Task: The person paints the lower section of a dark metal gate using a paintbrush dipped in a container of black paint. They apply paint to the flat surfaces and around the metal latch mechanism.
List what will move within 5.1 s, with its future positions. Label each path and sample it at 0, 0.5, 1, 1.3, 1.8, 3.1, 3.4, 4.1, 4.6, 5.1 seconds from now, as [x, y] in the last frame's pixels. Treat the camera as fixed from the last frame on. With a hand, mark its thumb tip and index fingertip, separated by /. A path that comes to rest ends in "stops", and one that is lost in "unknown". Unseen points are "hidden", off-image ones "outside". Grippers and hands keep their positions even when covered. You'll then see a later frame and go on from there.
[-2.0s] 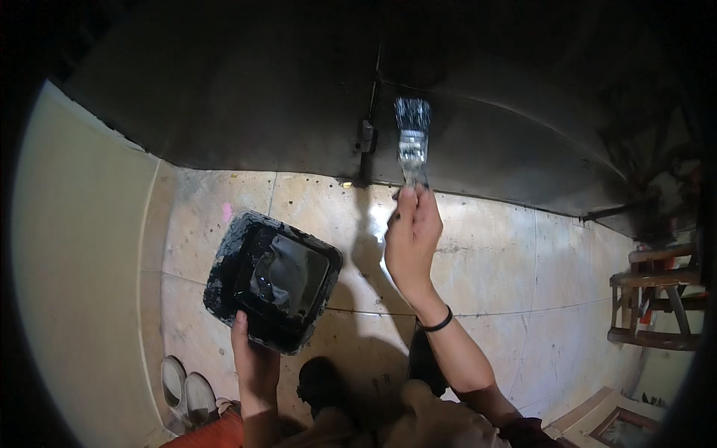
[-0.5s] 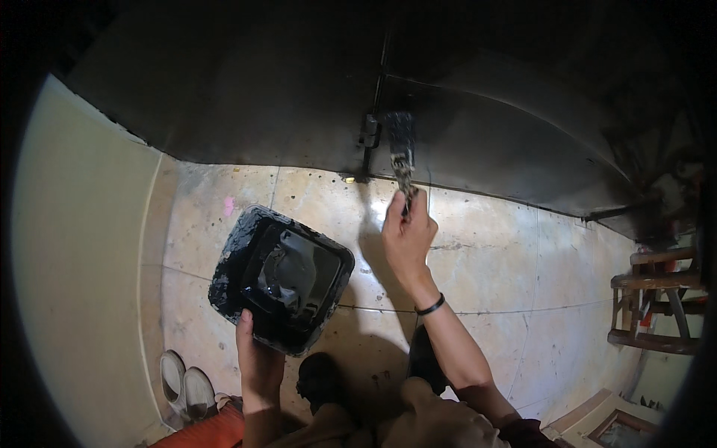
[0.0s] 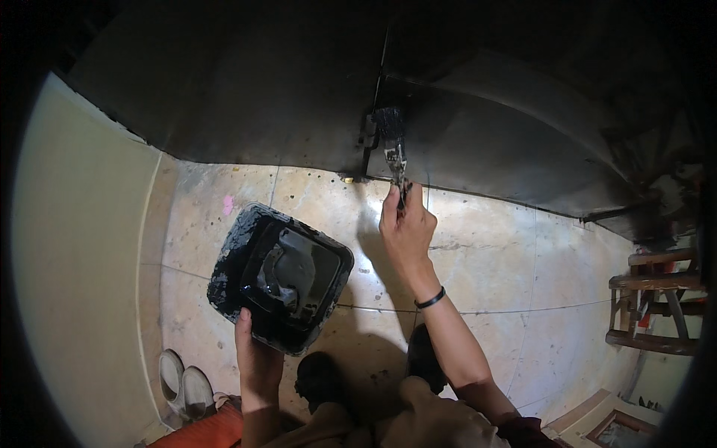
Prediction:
flat paintbrush: [395, 158] [393, 185] [402, 192] [427, 167] [431, 171] [449, 157] [445, 162] [437, 151] [410, 139] [403, 139]
right hand: [395, 192]/[401, 194] [393, 208]/[386, 218] [399, 212]/[396, 221] [427, 192]/[411, 207] [426, 204]/[422, 213] [443, 180]/[440, 187] [439, 193]/[432, 201] [425, 190]/[419, 199] [402, 169]/[401, 175] [397, 172]/[396, 181]

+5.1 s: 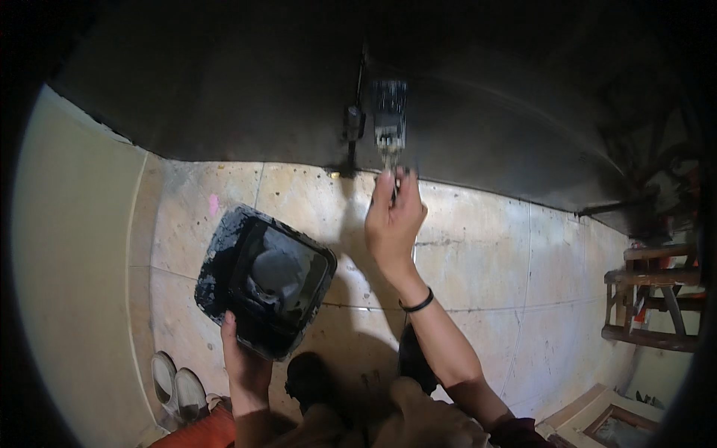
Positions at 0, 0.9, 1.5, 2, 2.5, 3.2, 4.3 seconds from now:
flat paintbrush: [390, 139] [379, 129] [438, 178] [444, 164] [418, 176] [406, 153] [373, 171]
right hand: [384, 173]/[383, 182] [370, 163]/[367, 172] [436, 202]/[429, 209] [436, 198]/[427, 204] [416, 198]/[407, 207] [404, 182]/[391, 195] [373, 189]/[364, 202]

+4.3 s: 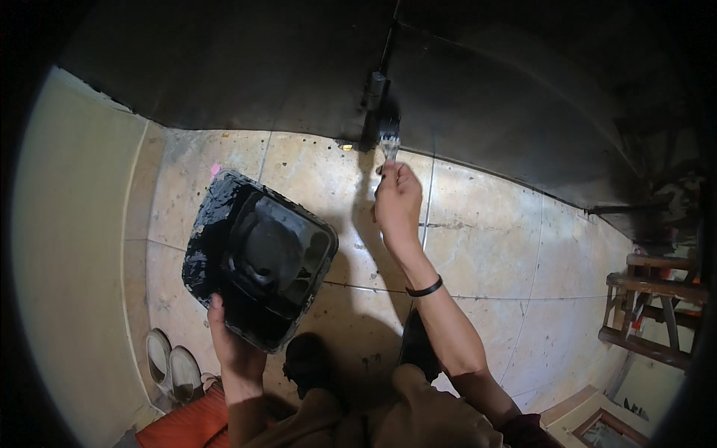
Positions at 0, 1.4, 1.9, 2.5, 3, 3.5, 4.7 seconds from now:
square black paint container: [260, 260] [293, 251] [342, 259] [316, 248] [329, 244] [341, 257] hidden
flat paintbrush: [389, 146] [460, 154] [415, 276] [398, 276] [410, 288] [398, 297] [423, 169]
left hand: [206, 292]/[235, 267] [257, 280]/[266, 248] [324, 293]/[290, 249] [289, 286]/[264, 250] [286, 274]/[285, 243] [297, 281]/[300, 252] unknown
right hand: [389, 165]/[378, 179] [470, 210]/[453, 221] [439, 288]/[453, 301] [409, 282]/[413, 287] [429, 319]/[439, 318] [421, 331]/[429, 331] [427, 183]/[411, 200]

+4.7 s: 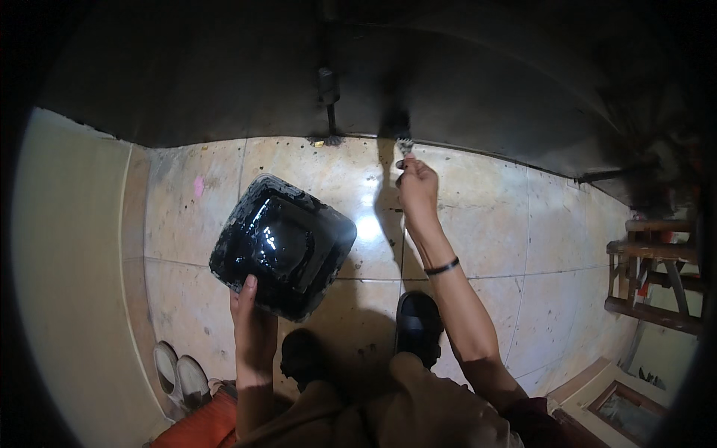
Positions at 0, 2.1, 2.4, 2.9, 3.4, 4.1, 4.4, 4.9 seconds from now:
flat paintbrush: [404, 143] [426, 130] [410, 130] [391, 165] [383, 142] [367, 162] [361, 136] [359, 155]
right hand: [409, 156]/[395, 173] [423, 154]/[412, 169] [415, 149]/[397, 172] [393, 171]/[382, 190] [381, 163]/[374, 182] [371, 172]/[362, 192] [365, 152]/[355, 172] [361, 160]/[351, 179]

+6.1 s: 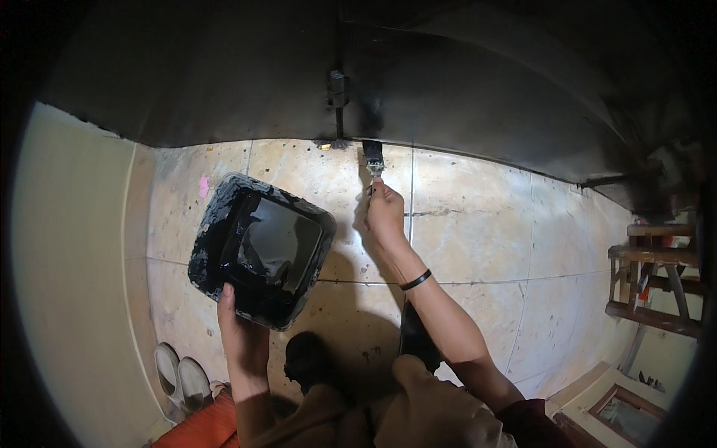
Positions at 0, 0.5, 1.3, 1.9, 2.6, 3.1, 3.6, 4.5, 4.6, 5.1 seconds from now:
square black paint container: [262, 251] [262, 251] [264, 249] [281, 254] [285, 260] [281, 261] [288, 268] [331, 248] [333, 249] [299, 255]
flat paintbrush: [375, 167] [416, 170] [448, 133] [356, 264] [349, 287] [331, 303] [357, 302] [429, 257] [465, 211] [476, 162]
left hand: [219, 285]/[241, 261] [221, 283]/[243, 259] [224, 282]/[244, 259] [254, 290]/[242, 249] [265, 297]/[240, 258] [256, 298]/[243, 262] [263, 301]/[245, 269] [307, 281]/[291, 244] [302, 280]/[291, 245] [265, 283]/[263, 256]
right hand: [379, 175]/[367, 193] [421, 178]/[410, 196] [447, 160]/[433, 178] [404, 293]/[418, 291] [383, 314]/[391, 301] [369, 336]/[390, 333] [382, 332]/[398, 326] [455, 283]/[448, 303] [484, 246]/[469, 269] [482, 188]/[469, 200]

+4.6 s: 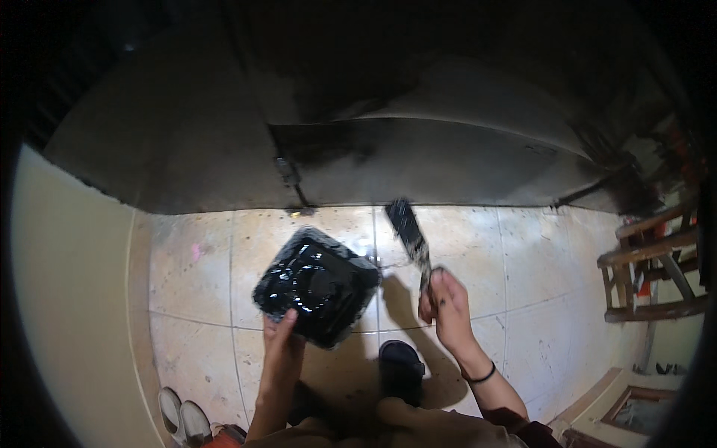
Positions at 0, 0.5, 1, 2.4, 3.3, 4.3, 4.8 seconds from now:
square black paint container: [316, 288] [290, 294] [282, 297] [275, 299] [272, 300] [274, 299] [268, 302]
flat paintbrush: [417, 248] [433, 206] [460, 179] [418, 194] [410, 164] [403, 214] [402, 204]
left hand: [293, 312]/[283, 287] [263, 316]/[261, 297] [251, 320]/[257, 303] [244, 322]/[250, 306] [244, 324]/[249, 308] [240, 324]/[249, 308] [237, 326]/[246, 309]
right hand: [435, 273]/[427, 294] [439, 227]/[430, 238] [453, 212]/[439, 224] [421, 216]/[412, 227] [411, 201]/[401, 208] [407, 229]/[400, 241] [406, 226]/[396, 239]

